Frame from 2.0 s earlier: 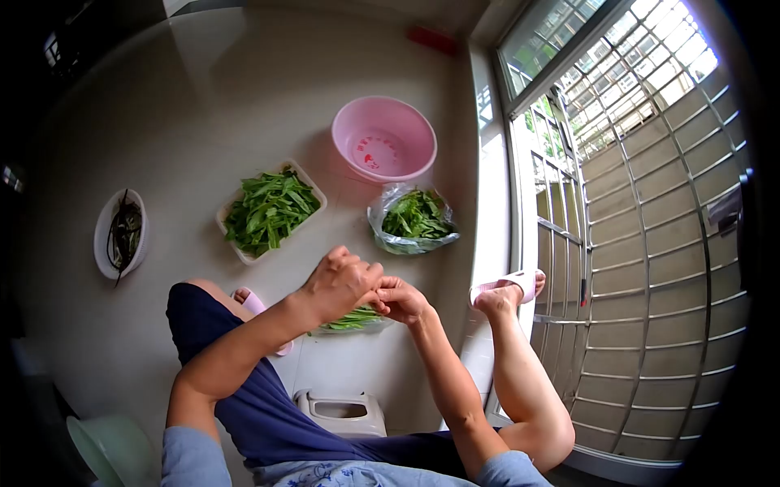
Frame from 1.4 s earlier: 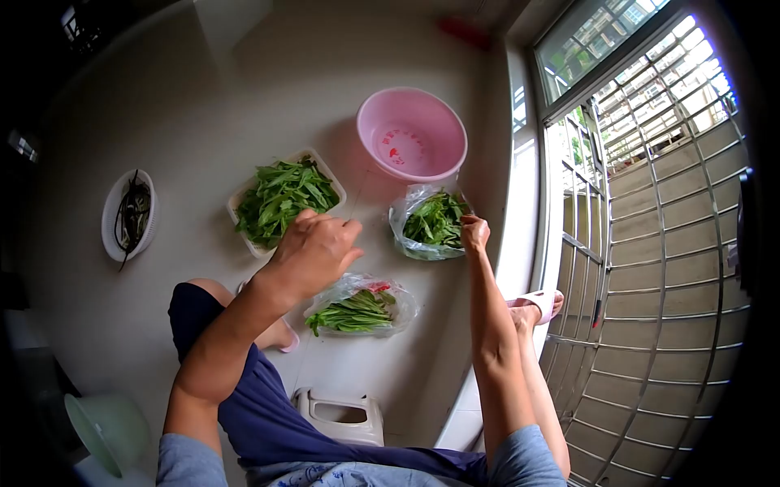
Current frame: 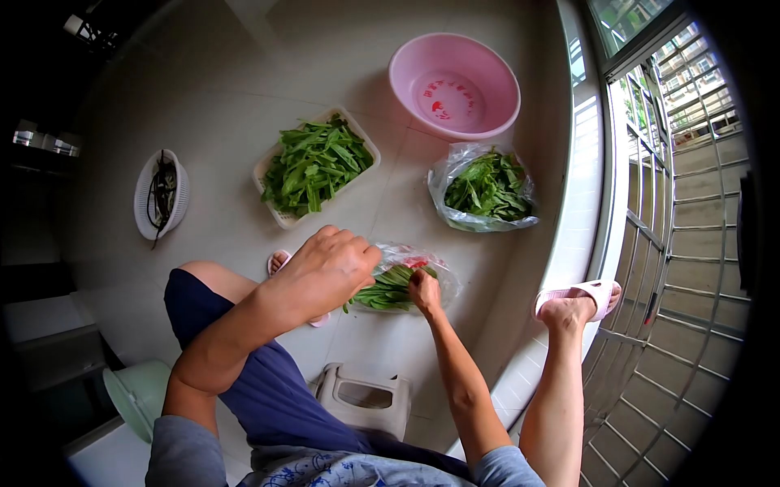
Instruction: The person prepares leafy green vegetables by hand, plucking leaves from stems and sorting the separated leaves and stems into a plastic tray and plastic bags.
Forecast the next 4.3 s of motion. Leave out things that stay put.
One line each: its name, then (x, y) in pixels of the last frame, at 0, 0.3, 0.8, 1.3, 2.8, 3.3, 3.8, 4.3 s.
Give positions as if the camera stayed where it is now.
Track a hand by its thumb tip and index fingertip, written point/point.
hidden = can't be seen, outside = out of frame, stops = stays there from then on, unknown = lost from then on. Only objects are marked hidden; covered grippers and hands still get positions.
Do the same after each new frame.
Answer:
small green leaf: hidden (416, 287) (451, 232) (420, 267) (405, 239) (291, 150) hidden hidden
left hand: (367, 282)/(362, 267) (363, 277)/(357, 267) (359, 277)/(353, 258) (388, 263)/(402, 251) (396, 235)/(397, 228) (281, 156)/(282, 146) (263, 166)/(260, 136) (194, 192)/(194, 161)
right hand: (415, 282)/(414, 280) (434, 290)/(433, 292) (484, 248)/(481, 246) (457, 267)/(447, 263) (519, 214)/(521, 205) (459, 244)/(458, 239) (440, 268)/(437, 265) (336, 189)/(333, 187)

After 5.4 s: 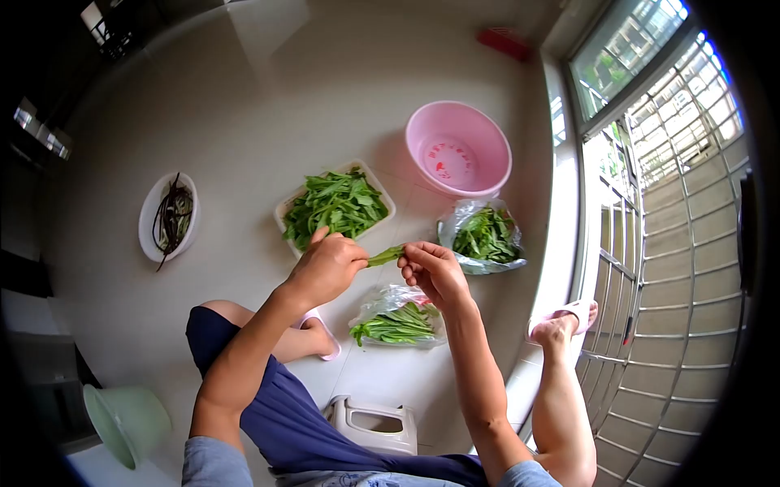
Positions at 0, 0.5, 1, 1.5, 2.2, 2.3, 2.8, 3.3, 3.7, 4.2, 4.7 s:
narrow green leaf: (385, 256) (437, 267) (422, 276) hidden hidden hidden hidden hidden hidden hidden hidden
leafy green vegetable sprig: hidden hidden hidden hidden hidden hidden hidden hidden (415, 312) (451, 332) (457, 336)
left hand: (361, 269)/(364, 257) (426, 277)/(423, 275) (416, 278)/(416, 273) (362, 224)/(361, 218) (324, 207)/(322, 206) (326, 201)/(323, 198) (371, 246)/(382, 220) (379, 303)/(390, 282) (374, 306)/(385, 286) (442, 308)/(452, 285) (477, 308)/(484, 289)
right hand: (413, 248)/(404, 251) (444, 268)/(436, 267) (510, 247)/(511, 245) (488, 272)/(493, 251) (468, 294)/(471, 281) (467, 295)/(468, 284) (453, 315)/(447, 309) (426, 322)/(423, 318) (426, 317)/(427, 315) (482, 311)/(478, 308) (505, 299)/(495, 299)

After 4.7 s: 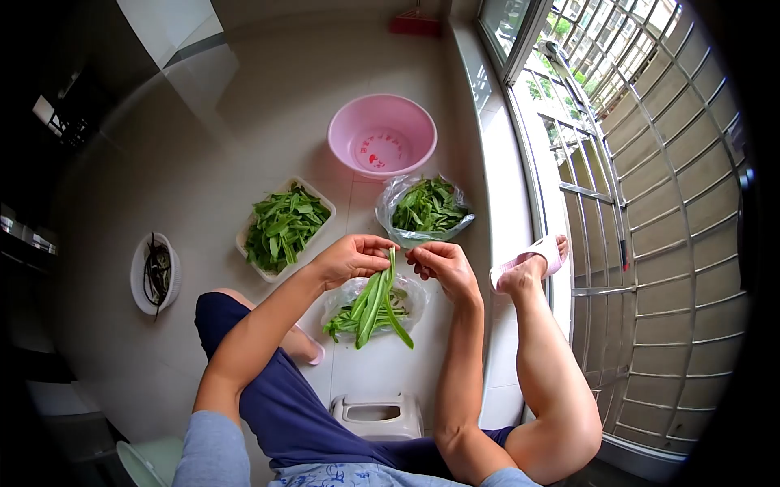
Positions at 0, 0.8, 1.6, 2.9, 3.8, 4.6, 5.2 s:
leafy green vegetable sprig: (379, 298) (376, 296) (356, 290) (347, 265) (373, 284) (380, 279) (398, 267)
left hand: (386, 267)/(396, 248) (380, 252)/(389, 245) (374, 247)/(376, 245) (348, 214)/(347, 214) (370, 232)/(369, 235) (371, 227)/(373, 228) (365, 220)/(366, 218)
right hand: (415, 250)/(409, 254) (399, 261)/(398, 265) (391, 263)/(387, 265) (396, 274)/(383, 272) (397, 238)/(390, 242) (374, 253)/(362, 255) (395, 237)/(387, 238)

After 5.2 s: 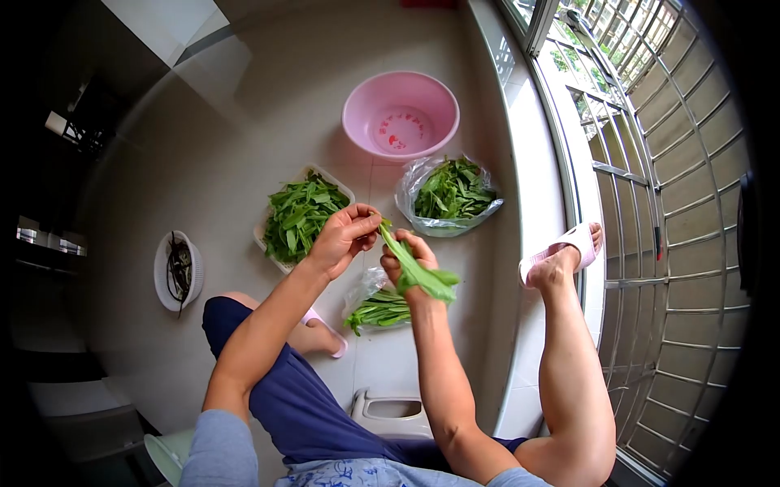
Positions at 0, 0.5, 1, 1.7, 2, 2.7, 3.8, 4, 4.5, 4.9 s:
leafy green vegetable sprig: (414, 268) (384, 272) (401, 277) (400, 271) (404, 274) (470, 253) hidden hidden hidden hidden
left hand: (375, 217)/(375, 214) (379, 226)/(376, 225) (383, 230)/(380, 226) (383, 225)/(380, 219) (392, 230)/(388, 227) (418, 196)/(418, 195) (311, 324)/(313, 318) (314, 324)/(315, 318) (335, 328)/(334, 316) (331, 315)/(331, 306)
right hand: (411, 232)/(402, 234) (375, 251)/(381, 255) (389, 241)/(388, 252) (396, 238)/(389, 244) (403, 240)/(398, 244) (495, 234)/(490, 232) (310, 202)/(309, 207) (363, 239)/(359, 239) (423, 308)/(420, 302) (400, 309)/(396, 305)

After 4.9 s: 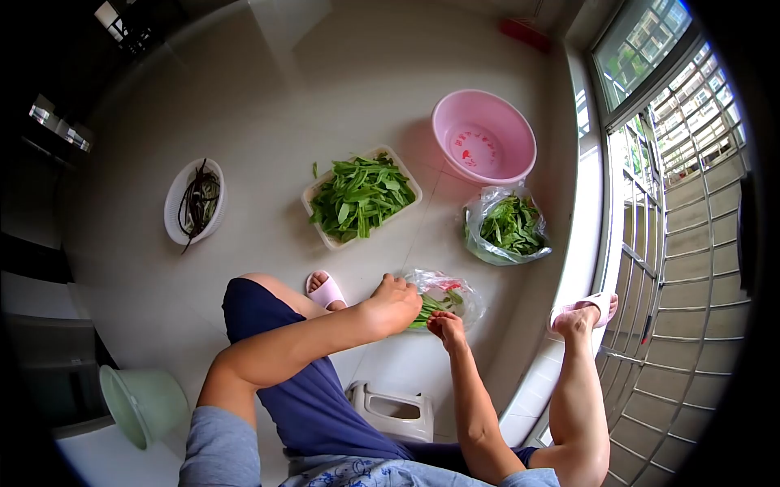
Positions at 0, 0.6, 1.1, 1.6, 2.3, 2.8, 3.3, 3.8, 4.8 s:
long-leaved green vegetable sprig: hidden hidden hidden hidden (454, 304) (457, 331) (471, 317) (456, 324) (459, 330)
left hand: (401, 311)/(404, 302) (398, 291)/(398, 274) (399, 287)/(403, 273) (423, 281)/(422, 278) (458, 293)/(466, 271) (497, 305)/(507, 296) (493, 269)/(489, 266) (491, 277)/(491, 275) (489, 281)/(485, 278)
right hand: (436, 317)/(432, 312) (458, 317)/(456, 309) (445, 305)/(444, 302) (452, 307)/(450, 305) (493, 286)/(492, 284) (506, 292)/(507, 290) (507, 293)/(497, 285) (495, 302)/(486, 298) (552, 231)/(551, 238)

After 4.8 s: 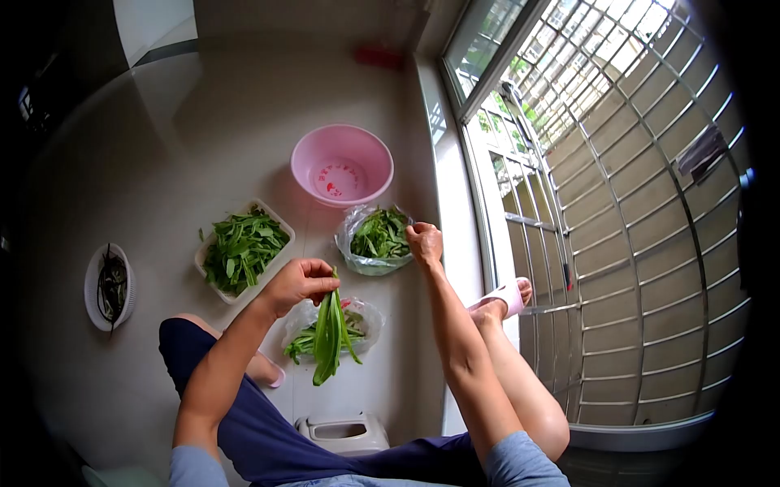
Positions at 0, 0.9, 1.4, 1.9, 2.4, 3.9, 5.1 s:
long-leaved green vegetable sprig: (329, 331) (362, 327) (363, 334) (364, 339) (341, 297) (351, 281) (359, 297)
left hand: (338, 283)/(336, 282) (361, 277)/(359, 277) (361, 284)/(361, 286) (359, 290)/(361, 293) (326, 247)/(328, 249) (351, 263)/(351, 258) (347, 254)/(349, 254)
right hand: (409, 226)/(412, 232) (362, 293)/(360, 299) (373, 295)/(366, 306) (373, 297)/(369, 309) (382, 287)/(370, 301) (391, 264)/(395, 265) (394, 246)/(387, 252)

